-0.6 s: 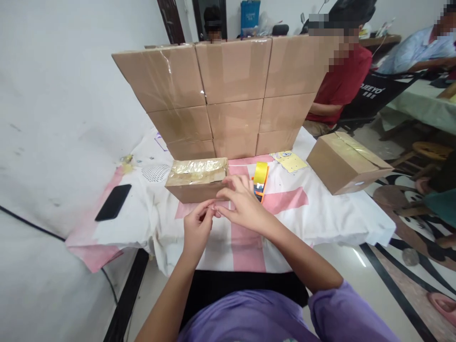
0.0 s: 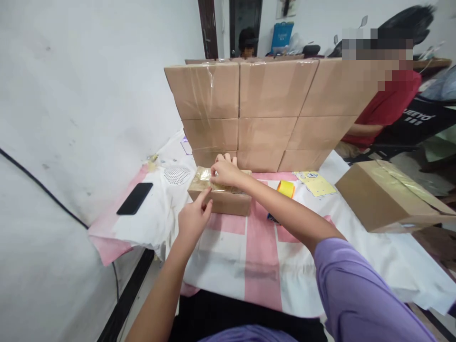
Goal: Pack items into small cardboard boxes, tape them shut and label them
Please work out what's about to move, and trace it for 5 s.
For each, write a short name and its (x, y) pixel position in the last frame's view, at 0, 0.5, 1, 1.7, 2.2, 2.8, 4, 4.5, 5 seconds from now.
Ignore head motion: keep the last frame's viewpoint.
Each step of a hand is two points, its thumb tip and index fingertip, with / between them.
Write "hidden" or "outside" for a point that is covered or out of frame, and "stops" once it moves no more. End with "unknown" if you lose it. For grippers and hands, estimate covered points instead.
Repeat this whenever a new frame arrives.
small cardboard box with taped flaps: (221, 192) (221, 192) (221, 192) (221, 192) (218, 187) (218, 188) (220, 205) outside (391, 205)
small white and blue label sticker: hidden hidden hidden (282, 186) (251, 195) (250, 196) hidden hidden hidden
strip of clear tape: (209, 183) (217, 189) hidden hidden hidden hidden hidden hidden hidden
left hand: (210, 203)/(210, 191) (210, 207)/(204, 193) (216, 224)/(213, 215) (196, 208)/(192, 203) (206, 178)/(201, 170) (205, 179)/(201, 170) unknown
right hand: (210, 180)/(213, 178) (302, 166)/(302, 168) (297, 182)/(296, 184) (280, 182)/(278, 187) (253, 191)/(251, 196) (250, 197)/(245, 195) (237, 237)/(251, 191) outside (386, 218)/outside

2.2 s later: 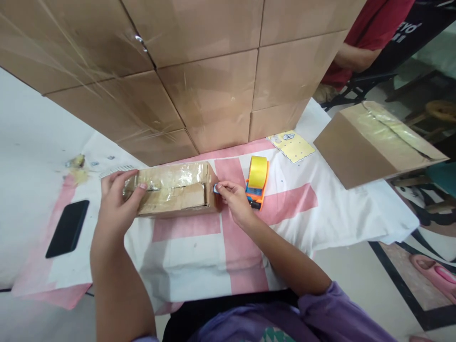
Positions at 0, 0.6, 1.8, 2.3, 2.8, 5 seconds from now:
small cardboard box with taped flaps: (171, 189) (173, 189) (164, 231) outside (373, 157) (335, 154)
right hand: (215, 185)/(217, 189) (215, 192)/(209, 191) (200, 261)/(205, 197) outside (369, 174)/(447, 167) unknown

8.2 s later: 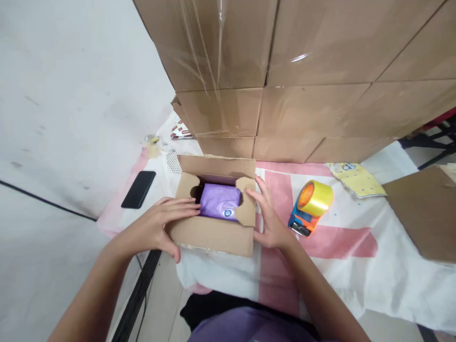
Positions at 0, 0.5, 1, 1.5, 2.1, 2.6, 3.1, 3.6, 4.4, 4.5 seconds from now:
orange and blue tape dispenser with yellow tape: (310, 209) (310, 209) (310, 209) (306, 210) (316, 240) (302, 272) (333, 260) (324, 305) (305, 221) (304, 218)
small cardboard box with notched flaps: (216, 206) (216, 201) (222, 202) (226, 203) (227, 205) stops
strip of clear tape: hidden hidden hidden hidden hidden hidden (298, 329) outside (243, 301) (243, 296)
left hand: (185, 258)/(199, 215) (185, 196)/(176, 179) (209, 212)/(213, 182) (228, 223)/(230, 202) (234, 231)/(233, 209) (297, 297)/(293, 297) (315, 312)/(297, 313) (293, 336)/outside (256, 321)/(249, 292) (253, 312)/(247, 289)
right hand: (241, 231)/(245, 194) (249, 208)/(251, 195) (244, 214)/(233, 207) (314, 206)/(314, 199) (345, 246)/(312, 228) (331, 294)/(292, 275) (411, 258)/(361, 262) (390, 308)/(360, 314) (316, 213)/(308, 206) (313, 212)/(318, 209)

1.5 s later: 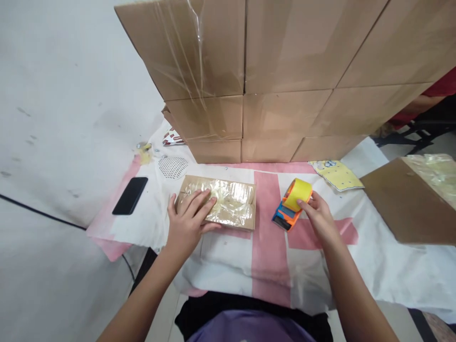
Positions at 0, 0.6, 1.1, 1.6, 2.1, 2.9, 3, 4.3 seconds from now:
orange and blue tape dispenser with yellow tape: (292, 204) (297, 227) (285, 258) (312, 245) (307, 287) (291, 214) (289, 211) (291, 205)
strip of clear tape: hidden hidden hidden (284, 312) (276, 333) (231, 287) (230, 283) (222, 199)
left hand: (218, 220)/(218, 200) (222, 226)/(221, 205) (280, 280)/(278, 282) (297, 293)/(284, 298) (279, 319)/(277, 330) (239, 301)/(237, 281) (237, 293)/(235, 278) (222, 229)/(223, 206)
right hand: (297, 198)/(298, 193) (317, 228)/(291, 216) (307, 271)/(275, 260) (368, 231)/(333, 242) (355, 276)/(334, 288) (297, 203)/(292, 200) (295, 203)/(301, 202) (221, 194)/(223, 194)

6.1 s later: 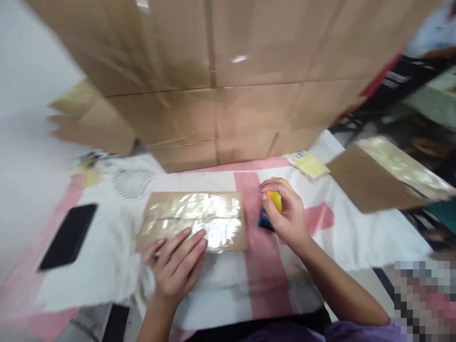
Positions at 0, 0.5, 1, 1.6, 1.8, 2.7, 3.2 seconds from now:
small cardboard box with notched flaps: (192, 223) (208, 212) (211, 207) (217, 206) (218, 208) (203, 220) (203, 218)
small white and blue label sticker: hidden hidden hidden hidden (306, 158) (244, 223) (250, 231)
left hand: (200, 247)/(208, 242) (200, 243)/(203, 238) (204, 236)/(204, 230) (206, 233)/(213, 227) (206, 232)/(214, 228) (195, 250)/(202, 243) (195, 247)/(200, 241)
right hand: (265, 194)/(261, 195) (329, 192)/(320, 190) (311, 175)/(306, 176) (299, 159)/(294, 160) (304, 157)/(300, 157) (241, 225)/(239, 218) (247, 230)/(240, 223)

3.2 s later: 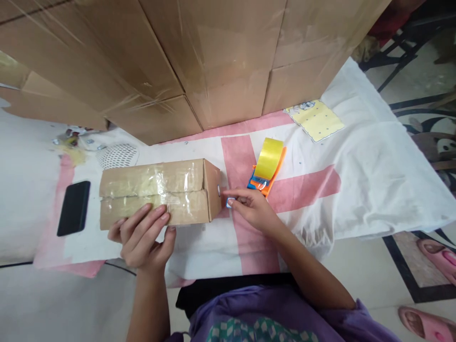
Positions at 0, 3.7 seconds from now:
orange and blue tape dispenser with yellow tape: (266, 168) (253, 169)
small brown cardboard box: (50, 101) outside
left hand: (170, 220)/(170, 216) outside
right hand: (227, 201)/(220, 194) (229, 179)/(220, 168)

